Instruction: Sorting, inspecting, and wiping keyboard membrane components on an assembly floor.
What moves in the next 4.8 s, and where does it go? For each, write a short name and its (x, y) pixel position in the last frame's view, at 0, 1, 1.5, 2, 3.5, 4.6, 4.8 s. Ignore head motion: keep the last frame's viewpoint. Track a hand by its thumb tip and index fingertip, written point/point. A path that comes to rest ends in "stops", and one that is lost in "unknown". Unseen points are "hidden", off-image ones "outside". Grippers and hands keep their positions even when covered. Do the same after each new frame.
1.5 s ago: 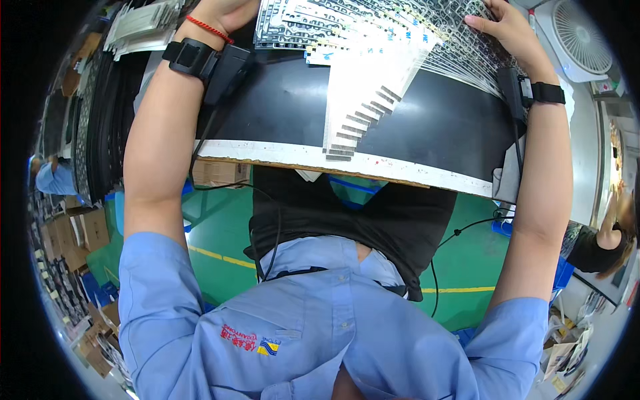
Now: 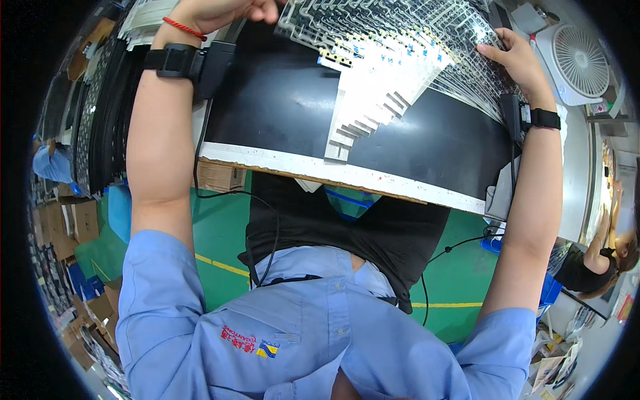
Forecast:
thin batch of keyboard membranes: (400, 42) outside outside stops
thick stack of black-backed keyboard membranes: (110, 105) (110, 105) (110, 105) (110, 105) (110, 105) (178, 67) outside
left hand: outside outside outside outside (71, 164)/(79, 149) (186, 225)/(148, 159) (109, 266)/(125, 97)
right hand: (477, 46)/(481, 38) (467, 20)/(477, 10) (473, 42)/(483, 47) (340, 265)/(336, 239) outside outside unknown

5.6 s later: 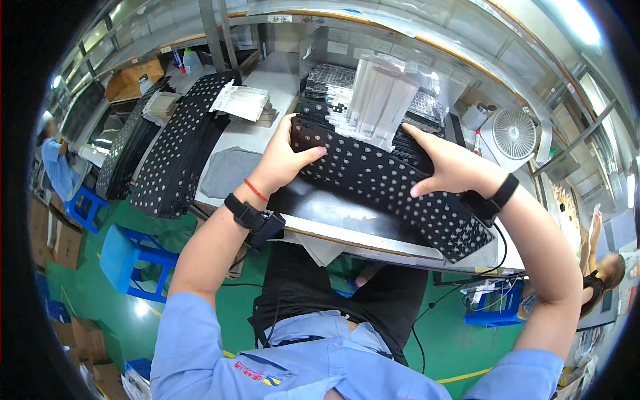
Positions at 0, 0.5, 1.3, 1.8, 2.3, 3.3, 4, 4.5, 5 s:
thick stack of black-backed keyboard membranes: (378, 172) (381, 170) (376, 178) (382, 180) (379, 179) (377, 177) (384, 178) (380, 179) (380, 186)
left hand: (324, 150)/(310, 119) (325, 154)/(311, 110) (311, 131)/(329, 128) (309, 130)/(322, 116) (307, 123)/(324, 123) (321, 224)/(300, 208) (327, 152)/(326, 147) (335, 255)/(356, 228) (339, 190)/(325, 156)
right hand: (415, 185)/(405, 122) (429, 187)/(428, 144) (382, 195)/(385, 144) (373, 193)/(381, 138) (367, 189)/(384, 153) (365, 185)/(383, 147) (366, 186)/(383, 149) (365, 188)/(386, 153) (422, 210)/(423, 154)

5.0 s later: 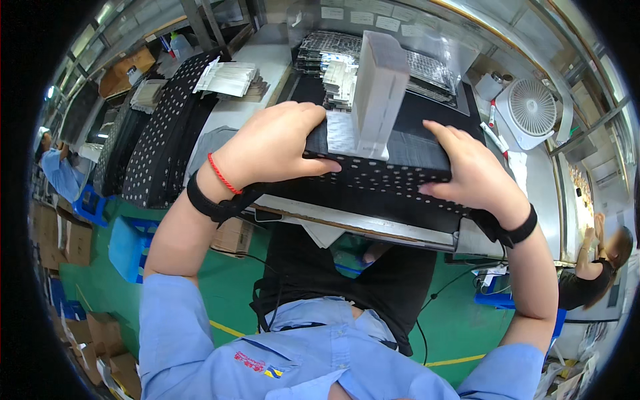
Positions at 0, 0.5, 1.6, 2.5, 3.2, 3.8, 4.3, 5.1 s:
thick stack of black-backed keyboard membranes: (380, 160) (382, 118) (373, 137) (375, 170) stops
thin batch of keyboard membranes: hidden hidden hidden (367, 121) (372, 123) (380, 114) stops
left hand: (332, 166)/(314, 129) (335, 132)/(323, 104) (328, 87)/(327, 97) (322, 69)/(338, 56) (338, 77)/(355, 68) (351, 70)/(369, 65) (344, 65)/(361, 64) (345, 69)/(362, 62)
right hand: (429, 189)/(429, 123) (431, 138)/(433, 115) (417, 165)/(406, 104) (413, 126)/(420, 103) (421, 120)/(423, 97) (426, 115)/(431, 97) (429, 114)/(432, 101) (435, 115)/(438, 101)

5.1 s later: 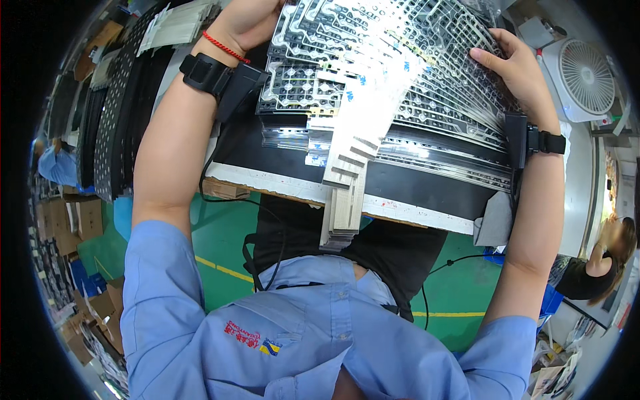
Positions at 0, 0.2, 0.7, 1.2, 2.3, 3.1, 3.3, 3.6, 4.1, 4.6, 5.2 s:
thin batch of keyboard membranes: (392, 45) (393, 46) (391, 48) (395, 41) outside outside outside hidden hidden hidden hidden
right hand: (471, 52)/(475, 35) (475, 50)/(478, 36) (473, 48)/(477, 37) (483, 46)/(484, 35) (434, 69)/(441, 50) (458, 49)/(467, 36) (460, 48)/(468, 35) (465, 46)/(471, 33) (470, 46)/(474, 32) (475, 46)/(477, 36) unknown

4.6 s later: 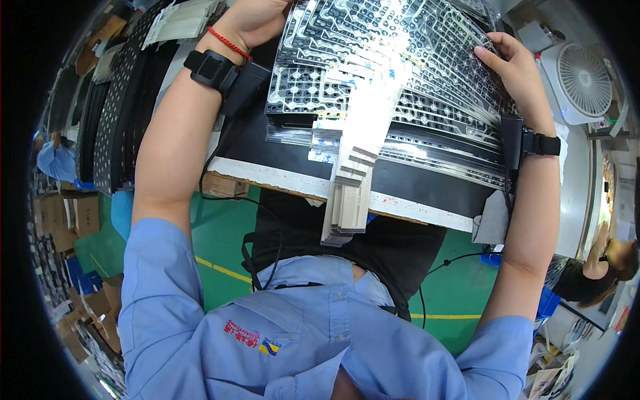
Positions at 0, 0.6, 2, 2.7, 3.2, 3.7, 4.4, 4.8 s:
thin batch of keyboard membranes: (395, 45) (397, 45) outside outside hidden hidden hidden hidden

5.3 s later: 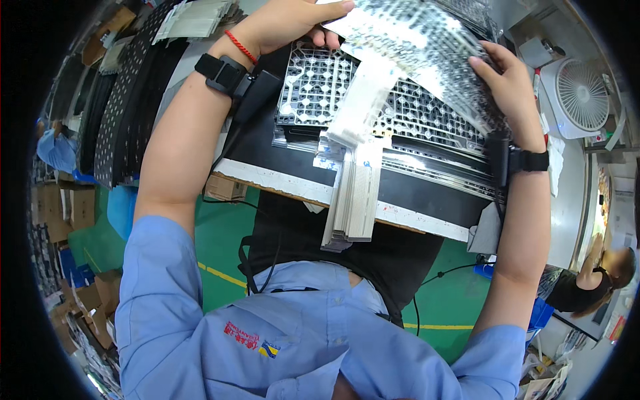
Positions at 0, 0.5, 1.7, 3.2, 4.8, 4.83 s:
thin batch of keyboard membranes: (420, 48) outside (450, 10) hidden hidden hidden
thin batch of keyboard membranes: hidden hidden (393, 61) (400, 74) stops
left hand: outside outside (343, 0)/outside (351, 4)/outside stops
right hand: (472, 59)/(477, 44) (448, 76)/(450, 58) (463, 76)/(464, 57) (469, 65)/(471, 63) stops

